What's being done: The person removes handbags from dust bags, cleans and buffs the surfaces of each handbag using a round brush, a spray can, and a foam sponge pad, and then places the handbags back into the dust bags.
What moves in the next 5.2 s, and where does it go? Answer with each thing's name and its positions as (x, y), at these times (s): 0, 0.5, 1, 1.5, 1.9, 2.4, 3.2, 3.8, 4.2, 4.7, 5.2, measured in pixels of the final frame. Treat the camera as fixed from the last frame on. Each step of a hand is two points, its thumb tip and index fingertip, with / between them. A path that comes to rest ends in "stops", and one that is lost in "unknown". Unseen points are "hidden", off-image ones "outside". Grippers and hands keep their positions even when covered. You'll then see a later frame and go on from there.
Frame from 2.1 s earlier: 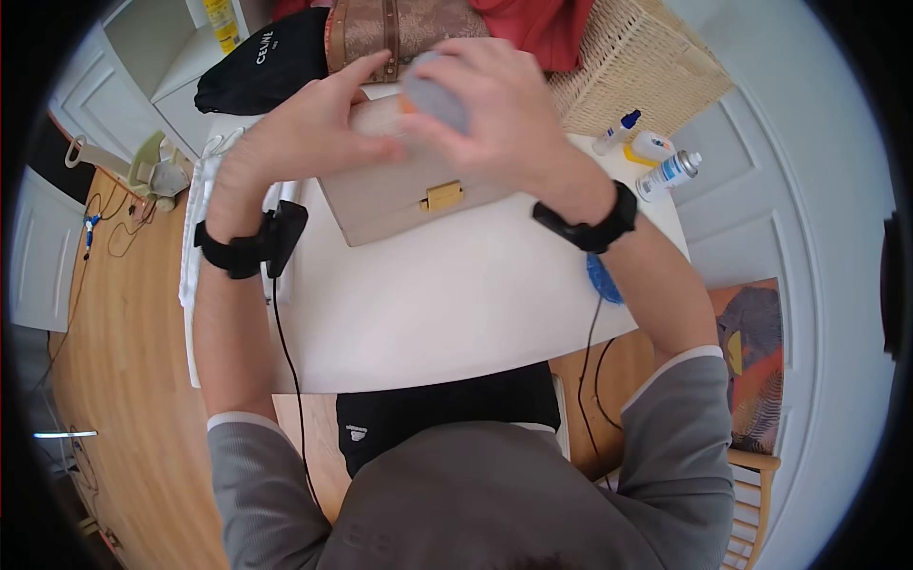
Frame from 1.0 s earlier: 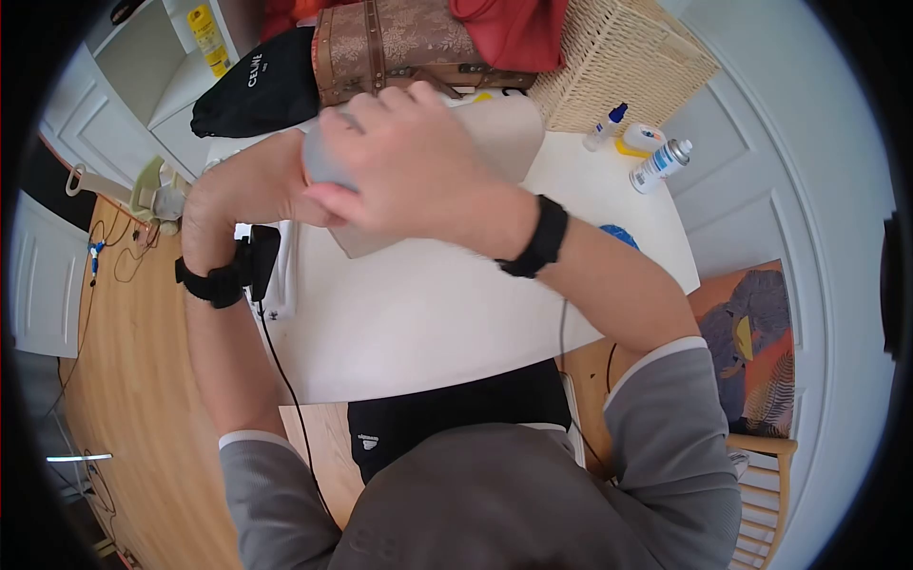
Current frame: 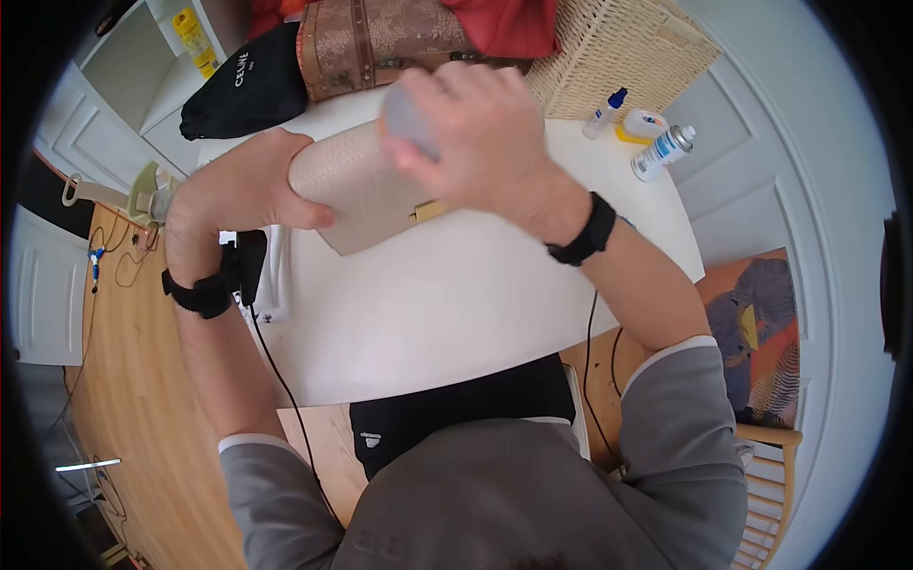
beige leather handbag with gold clasp: (399, 171) (412, 164) (408, 141) (408, 146) (400, 139) (400, 141) (402, 143) (400, 144) (400, 146) (409, 145) (413, 151)
orange and gray foam sponge pad: (414, 121) (475, 126) (469, 196) (506, 81) (495, 154) (458, 195) (517, 194) (366, 237) (472, 128) (496, 210) (482, 22)
left hand: (313, 230)/(318, 175) (338, 213)/(360, 112) (342, 162)/(343, 91) (343, 157)/(346, 90) (341, 147)/(343, 91) (341, 149)/(343, 92) (340, 148)/(342, 90) (340, 142)/(339, 91) (339, 146)/(339, 92) (339, 152)/(342, 94) (390, 173)/(334, 120)
right hand: (394, 150)/(417, 86) (466, 164)/(467, 103) (478, 235)/(465, 190) (498, 114)/(500, 57) (494, 187)/(487, 137) (456, 226)/(451, 175) (515, 219)/(515, 186) (390, 265)/(352, 233) (468, 173)/(443, 121) (503, 239)/(485, 199) (479, 63)/outside

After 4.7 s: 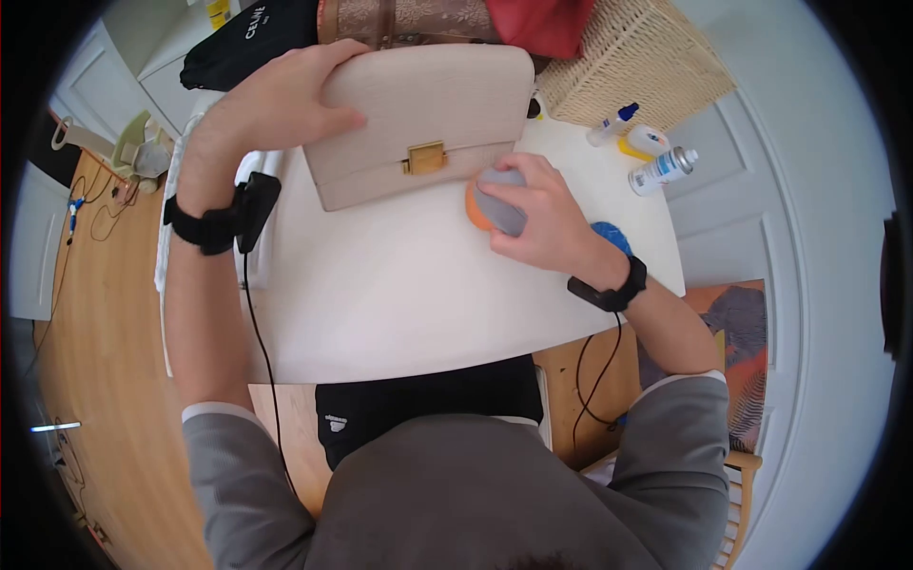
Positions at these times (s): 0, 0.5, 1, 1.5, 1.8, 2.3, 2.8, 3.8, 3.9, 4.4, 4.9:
beige leather handbag with gold clasp: (422, 121) (427, 127) (436, 114) (433, 125) (377, 142) (421, 126) (424, 124) (411, 133) (407, 134) (395, 139) (385, 112)
orange and gray foam sponge pad: (498, 201) (538, 10) (516, 24) (519, 107) (467, 122) (411, 121) (452, 35) (430, 60) (390, 113) (427, 59) (403, 78)
left hand: (349, 116)/(362, 57) (400, 145)/(351, 82) (399, 156)/(428, 70) (375, 127)/(394, 21) (343, 114)/(349, 77) (421, 230)/(379, 126) (398, 232)/(371, 91) (382, 245)/(365, 105) (365, 258)/(355, 128) (356, 221)/(343, 118) (349, 52)/(362, 65)
right hand: (501, 230)/(488, 188) (525, 49)/outside (506, 46)/(514, 4) (510, 112)/(484, 92) (476, 141)/(450, 91) (416, 162)/(385, 91) (437, 51)/(443, 25) (407, 73)/(426, 47) (375, 159)/(379, 98) (418, 80)/(423, 47) (396, 118)/(399, 60)

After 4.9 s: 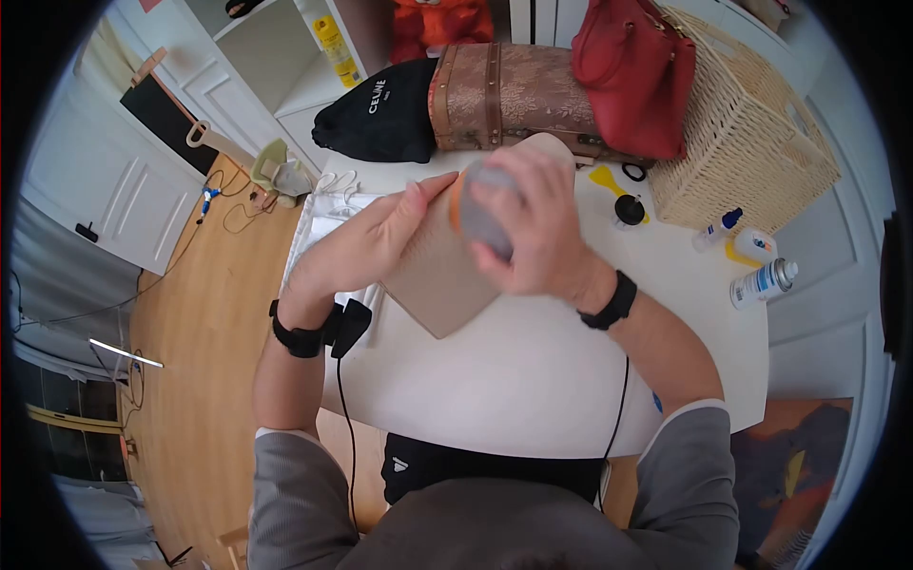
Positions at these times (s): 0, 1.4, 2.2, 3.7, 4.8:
beige leather handbag with gold clasp: (468, 238) (453, 227) (449, 224) (463, 229) (462, 227)
orange and gray foam sponge pad: (485, 207) (461, 299) (471, 258) (581, 157) (544, 296)
left hand: (427, 189)/(455, 182) (427, 181)/(425, 176) (424, 160)/(426, 170) (443, 211)/(429, 172) (443, 211)/(428, 172)
right hand: (480, 242)/(479, 191) (489, 339)/(446, 307) (483, 293)/(457, 245) (565, 164)/(574, 114) (533, 302)/(538, 270)

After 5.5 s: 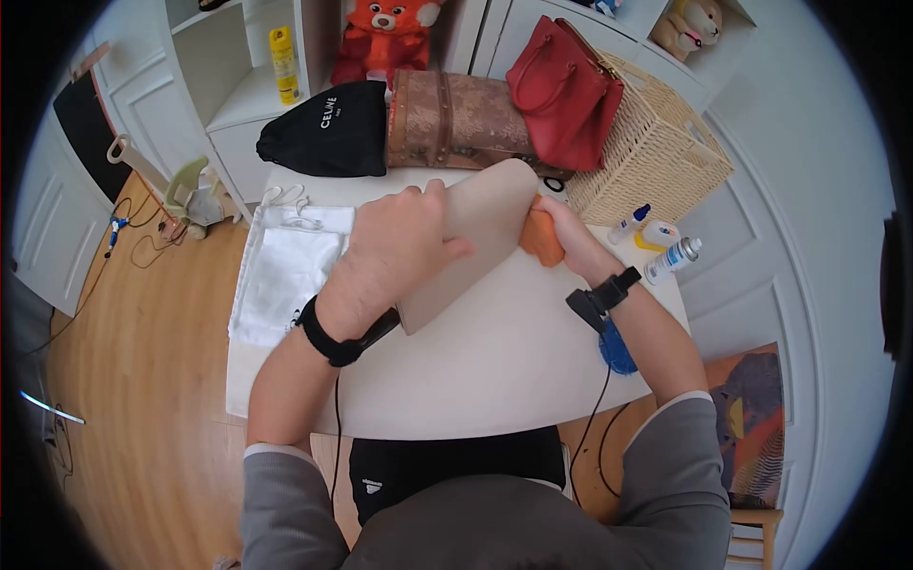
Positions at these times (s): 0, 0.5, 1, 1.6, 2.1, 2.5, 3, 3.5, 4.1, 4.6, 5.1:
beige leather handbag with gold clasp: (456, 242) (504, 233) (492, 234) (498, 238) (485, 237) (506, 245) (483, 235) (496, 237) (487, 227) (480, 200) (472, 180)
orange and gray foam sponge pad: (541, 235) (618, 223) (587, 216) (640, 208) (573, 212) (605, 280) (570, 211) (592, 290) (588, 237) (626, 184) (624, 171)
left hand: (455, 246)/(429, 203) (472, 248)/(474, 184) (487, 249)/(480, 184) (481, 252)/(480, 189) (478, 253)/(477, 192) (494, 259)/(491, 202) (483, 254)/(479, 195) (478, 252)/(477, 193) (470, 235)/(465, 180) (446, 173)/(445, 146) (411, 134)/(434, 122)
right hand: (533, 198)/(517, 209) (623, 219)/(602, 191) (595, 231)/(577, 182) (623, 242)/(636, 184) (551, 258)/(567, 172) (597, 307)/(599, 258) (556, 256)/(565, 173) (594, 310)/(592, 266) (576, 274)/(581, 214) (623, 208)/(636, 139) (604, 203)/(623, 113)

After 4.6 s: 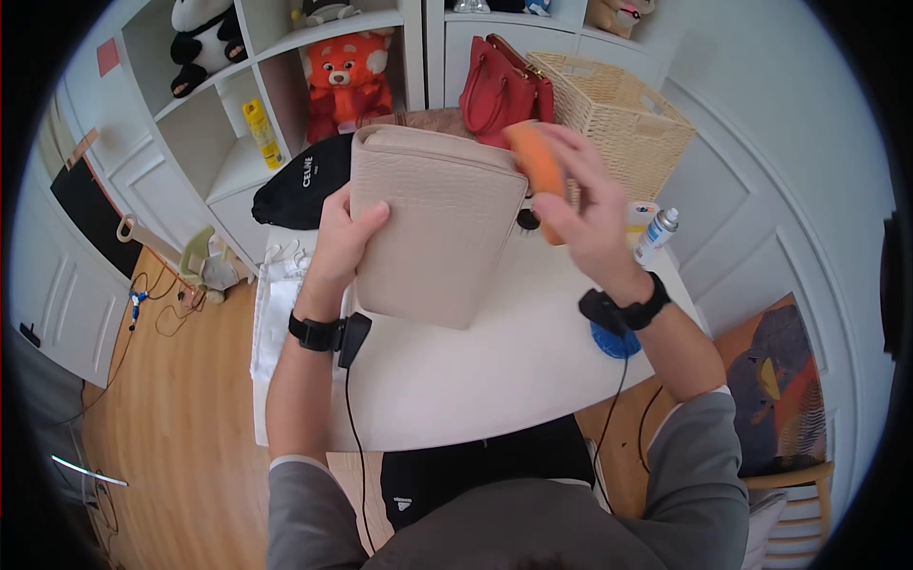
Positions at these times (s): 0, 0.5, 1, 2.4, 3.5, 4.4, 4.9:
beige leather handbag with gold clasp: (431, 225) (415, 211) (365, 176) (431, 211) (434, 255) (459, 254) (461, 252)
orange and gray foam sponge pad: (542, 178) (517, 169) (505, 277) (536, 169) (564, 261) hidden hidden
left hand: (394, 210)/(395, 186) (351, 188)/(378, 169) (292, 168)/(321, 153) (384, 192)/(384, 176) (459, 279)/(444, 222) (416, 275)/(402, 225) (427, 261)/(417, 217)
right hand: (543, 200)/(543, 134) (502, 203)/(511, 118) (508, 297)/(501, 242) (532, 170)/(520, 135) (556, 252)/(563, 221) (518, 256)/(500, 208) (497, 254)/(498, 217)

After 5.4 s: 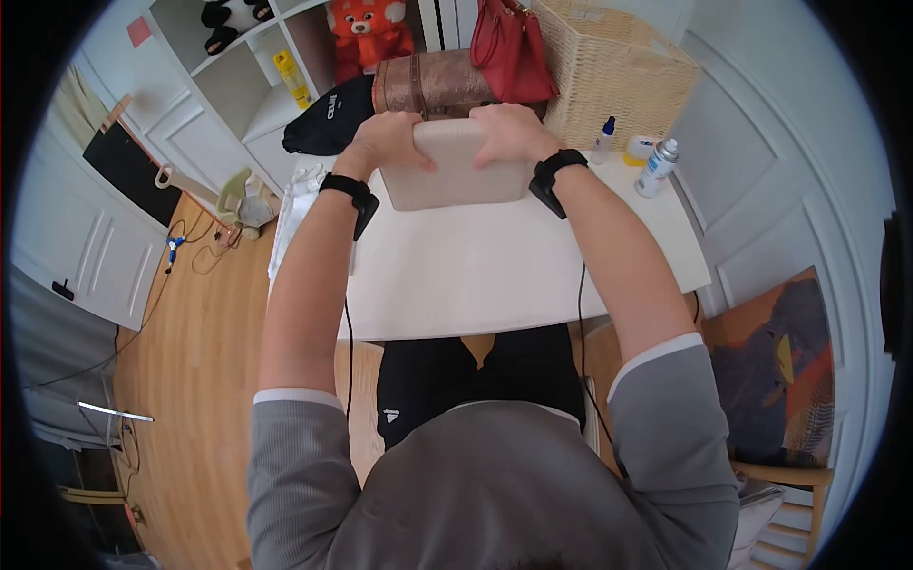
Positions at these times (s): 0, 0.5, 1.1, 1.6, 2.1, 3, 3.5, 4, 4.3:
beige leather handbag with gold clasp: (454, 164) (451, 161) (453, 161) (452, 155) (457, 151) (445, 160) (418, 132) (418, 122) (408, 117)
left hand: (428, 171)/(418, 136) (427, 168)/(415, 135) (426, 165)/(412, 132) (428, 169)/(419, 138) (428, 168)/(421, 133) (426, 168)/(423, 117) (299, 256)/(280, 234) (294, 255)/(282, 240) (289, 241)/(287, 231)
right hand: (484, 164)/(483, 134) (481, 163)/(480, 132) (481, 160)/(481, 128) (481, 164)/(483, 130) (484, 166)/(481, 130) (473, 168)/(477, 127) (441, 132)/(444, 100) (441, 107)/(439, 77) (417, 145)/(405, 124)

